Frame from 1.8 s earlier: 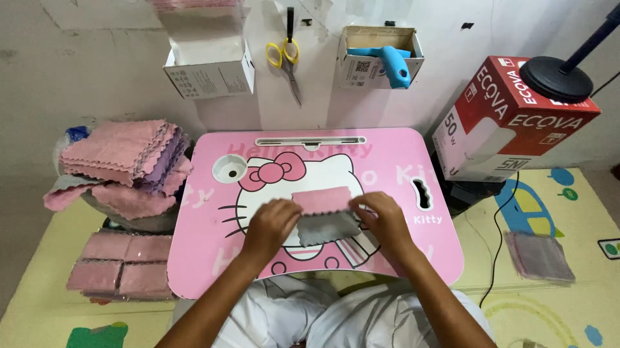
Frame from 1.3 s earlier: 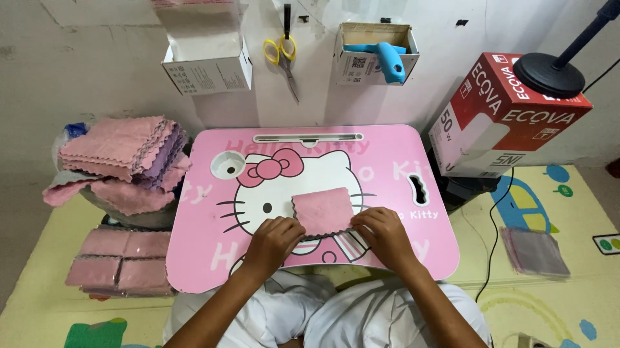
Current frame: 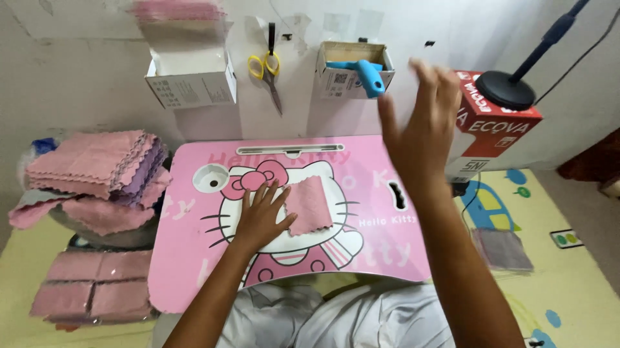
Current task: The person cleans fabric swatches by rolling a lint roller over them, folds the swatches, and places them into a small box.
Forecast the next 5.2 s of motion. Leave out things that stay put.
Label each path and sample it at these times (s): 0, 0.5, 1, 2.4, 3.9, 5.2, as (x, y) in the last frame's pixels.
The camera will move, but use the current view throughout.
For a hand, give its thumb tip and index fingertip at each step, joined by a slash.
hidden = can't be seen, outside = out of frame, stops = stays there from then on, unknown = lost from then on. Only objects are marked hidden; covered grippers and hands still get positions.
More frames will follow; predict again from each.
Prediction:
blue lint roller: (362, 72) (364, 75) (368, 52) (308, 186) (320, 231) (296, 187)
left hand: (296, 215)/(288, 188) (294, 215)/(289, 190) (295, 214)/(289, 191) (271, 201)/(271, 179) (280, 199)/(275, 183) (263, 193)/(265, 180)
right hand: (384, 93)/(413, 65) (352, 67)/(370, 55) (372, 91)/(386, 59) (316, 207)/(310, 189) (333, 266)/(325, 240) (301, 214)/(297, 193)

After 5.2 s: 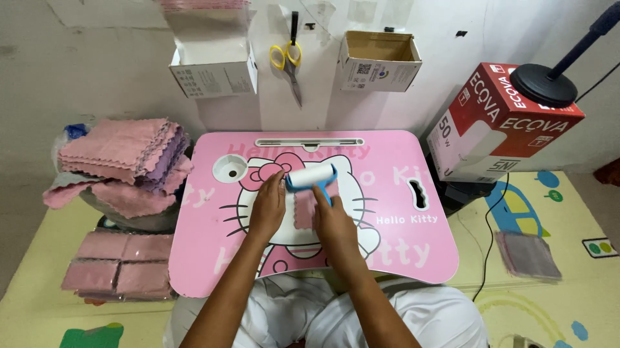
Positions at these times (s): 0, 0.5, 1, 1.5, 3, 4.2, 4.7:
pink fabric swatch bundle: (306, 207) (306, 207) (306, 207) (306, 207) (322, 198) (325, 202) (321, 197)
blue lint roller: (314, 181) (353, 109) (390, 45) (389, 62) stops
left hand: (280, 185)/(283, 172) (284, 187)/(284, 171) (288, 188)/(287, 173) (291, 191)/(289, 175) (306, 186)/(306, 182) (320, 237)/(324, 226) (284, 185)/(285, 172)
right hand: (318, 208)/(315, 187) (355, 161)/(369, 127) (395, 72)/(408, 42) (439, 61)/(421, 71) (343, 184)/(340, 171) (337, 207)/(343, 200) (329, 189)/(316, 181)

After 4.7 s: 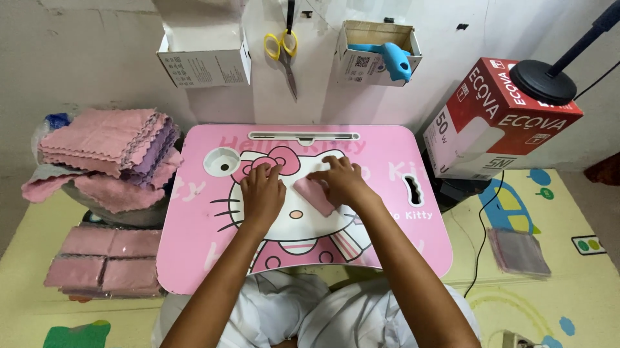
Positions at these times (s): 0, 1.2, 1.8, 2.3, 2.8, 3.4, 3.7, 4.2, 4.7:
blue lint roller: (387, 55) (384, 39) (324, 189) (318, 183) (342, 206) (322, 184) (341, 203) (317, 174) (342, 204)
right hand: (325, 186)/(311, 178) (394, 52)/(400, 31) (350, 217)/(339, 199) (343, 207)/(330, 188) (368, 232)/(357, 212) (345, 207)/(333, 188) (364, 231)/(353, 211) (335, 196)/(324, 176) (363, 234)/(353, 213)

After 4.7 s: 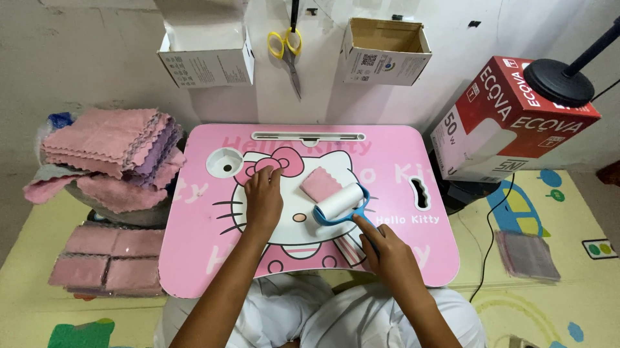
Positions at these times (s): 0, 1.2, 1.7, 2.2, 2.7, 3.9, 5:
blue lint roller: (344, 207) (390, 169) (389, 169) (319, 192) (335, 215) (324, 197) (357, 68)
left hand: (273, 189)/(281, 172) (331, 200)/(333, 199) (289, 181)/(275, 166) (281, 188)/(281, 176) (279, 189)/(280, 174) (273, 191)/(274, 176) (274, 192)/(275, 176)
right hand: (365, 239)/(355, 216) (395, 198)/(401, 180) (395, 198)/(401, 180) (341, 224)/(333, 207) (352, 250)/(346, 224) (336, 227)/(331, 204) (358, 121)/(377, 80)

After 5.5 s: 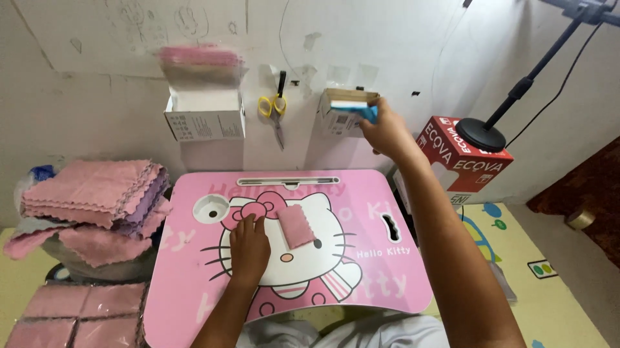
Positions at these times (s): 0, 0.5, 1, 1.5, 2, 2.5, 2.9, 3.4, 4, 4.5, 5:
clear plastic sleeve: hidden hidden hidden hidden (201, 88) (210, 82) (266, 208) (307, 223) (309, 226) (292, 220) (287, 223)
left hand: (260, 236)/(261, 220) (260, 232)/(263, 217) (218, 177)/(208, 174) (180, 87)/(153, 82) (178, 88)/(173, 88) (168, 78)/(174, 69) (237, 184)/(242, 193) (294, 229)/(292, 230) (294, 227)/(296, 225) (282, 222)/(282, 222) (276, 218)/(275, 220)
right hand: (358, 121)/(368, 106) (377, 174)/(378, 170) (337, 219)/(342, 205) (336, 218)/(344, 206) (336, 218)/(343, 207) (337, 218)/(343, 207) (336, 214)/(340, 204) (328, 228)/(320, 225) (326, 229)/(318, 224) (304, 226)/(307, 204) (298, 243)/(292, 213)

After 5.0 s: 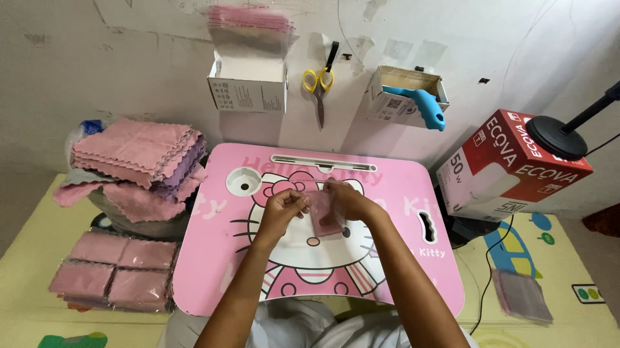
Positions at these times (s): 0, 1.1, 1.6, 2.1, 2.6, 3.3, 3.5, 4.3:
pink fabric swatch bundle: (325, 213) (374, 184) (352, 190) (348, 198) (337, 222) (339, 228) (341, 227) (343, 232)
clear plastic sleeve: (318, 205) (319, 222) (325, 223) (323, 223) (317, 237) (315, 241) (317, 239) (321, 240)
left hand: (308, 199)/(306, 200) (318, 210)/(317, 208) (327, 218)/(326, 214) (324, 210)/(327, 206) (316, 216)/(323, 206) (322, 217)/(329, 206) (323, 218)/(331, 205) (331, 224)/(336, 205)
right hand: (326, 227)/(323, 195) (375, 189)/(381, 176) (356, 193)/(357, 182) (348, 196)/(350, 189) (342, 220)/(340, 218) (340, 225)/(344, 227) (343, 223)/(347, 225) (334, 223)/(344, 230)

